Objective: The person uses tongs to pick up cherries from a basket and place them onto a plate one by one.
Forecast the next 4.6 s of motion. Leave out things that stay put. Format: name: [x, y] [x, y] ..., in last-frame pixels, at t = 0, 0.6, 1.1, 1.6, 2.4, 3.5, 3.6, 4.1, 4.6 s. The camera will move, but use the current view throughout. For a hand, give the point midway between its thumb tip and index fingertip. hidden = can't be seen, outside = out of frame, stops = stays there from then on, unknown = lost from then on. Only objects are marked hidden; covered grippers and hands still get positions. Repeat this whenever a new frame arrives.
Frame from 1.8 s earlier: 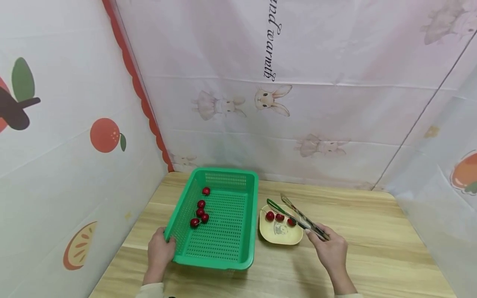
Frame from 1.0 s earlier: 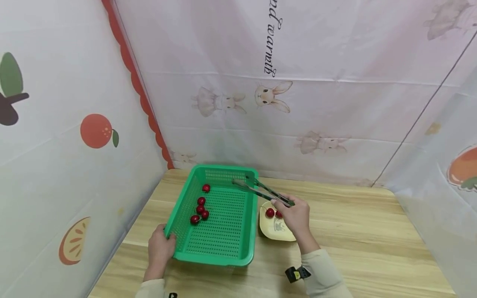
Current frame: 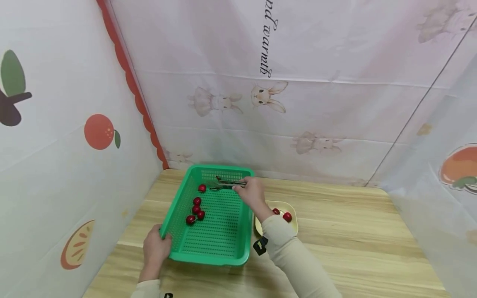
green metal tongs: [229, 184] [217, 186] [214, 189] [214, 190] [215, 186] [232, 198] [236, 200] [253, 207] [271, 217]
red cherry: [202, 188] [202, 188] [205, 187] [206, 188] [204, 183] [210, 192] [213, 193] [226, 194] [242, 197]
right hand: [233, 184] [222, 183] [217, 189] [218, 188] [219, 185] [240, 202] [244, 204] [260, 215] [280, 228]

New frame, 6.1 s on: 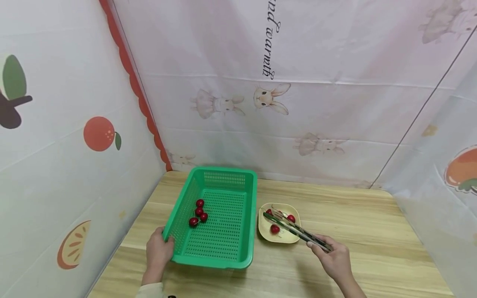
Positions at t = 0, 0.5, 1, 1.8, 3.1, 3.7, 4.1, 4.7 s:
green metal tongs: [297, 229] [293, 216] [278, 199] [243, 192] [213, 200] [211, 201] [214, 200] [229, 198]
red cherry: [200, 203] [200, 203] [200, 203] [200, 203] [200, 203] [201, 204] [203, 202] [210, 196]
right hand: [307, 240] [305, 226] [289, 208] [252, 192] [217, 196] [215, 198] [219, 197] [236, 198]

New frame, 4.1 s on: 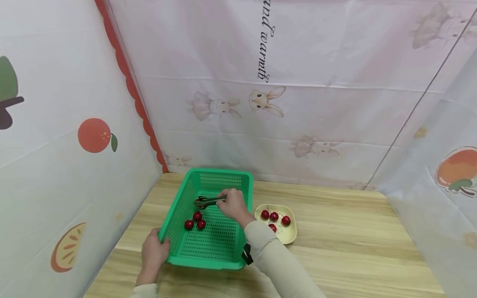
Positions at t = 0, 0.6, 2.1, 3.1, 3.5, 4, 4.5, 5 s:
green metal tongs: [209, 201] [225, 199] [278, 216] [289, 230] [289, 224] [278, 211] [262, 205] [246, 201]
red cherry: [199, 203] [206, 198] [247, 197] [266, 224] stops
right hand: [215, 198] [231, 199] [290, 228] [298, 241] [300, 234] [289, 222] [274, 214] [257, 206]

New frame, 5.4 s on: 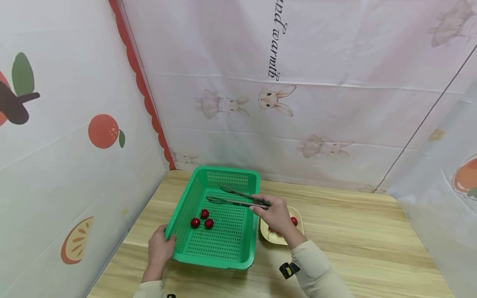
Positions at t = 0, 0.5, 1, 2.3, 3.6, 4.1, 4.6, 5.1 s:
green metal tongs: [238, 199] [225, 204] [214, 206] [212, 210] [237, 210] [254, 217] [274, 227] [295, 229]
red cherry: [204, 214] [204, 214] [204, 214] [205, 213] [222, 207] [230, 210] [245, 211] [268, 208]
right hand: [248, 202] [230, 201] [220, 202] [220, 209] [242, 211] [262, 222] [284, 236] [306, 242]

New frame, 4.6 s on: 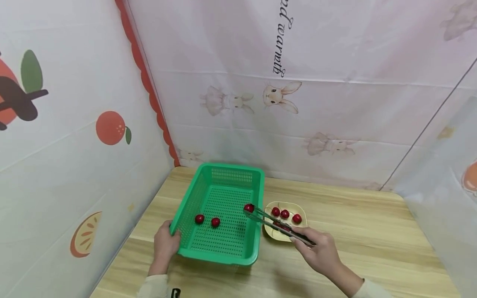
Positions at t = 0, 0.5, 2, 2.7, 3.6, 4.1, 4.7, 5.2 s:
green metal tongs: [279, 225] [299, 227] [280, 212] [240, 213] [216, 211] [210, 214] stops
red cherry: [249, 209] [273, 206] [273, 220] stops
right hand: [288, 234] [310, 240] [288, 221] [247, 216] [220, 210] [213, 209] [227, 213] [223, 212]

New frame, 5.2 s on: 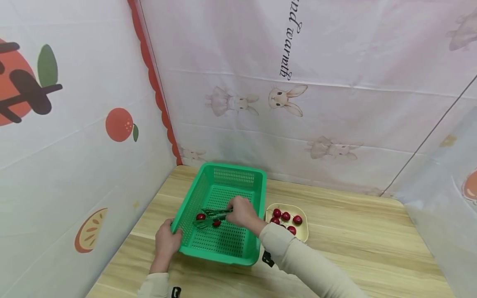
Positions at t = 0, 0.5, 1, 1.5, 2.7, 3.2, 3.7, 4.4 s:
green metal tongs: [214, 216] [213, 218] [225, 210] [244, 209] [305, 225] [310, 233] [309, 233] [296, 218]
red cherry: [200, 218] [199, 220] [207, 210] [222, 205] [276, 207] [285, 218] stops
right hand: [225, 212] [223, 213] [234, 209] [255, 211] [319, 234] [323, 244] [323, 244] [308, 228]

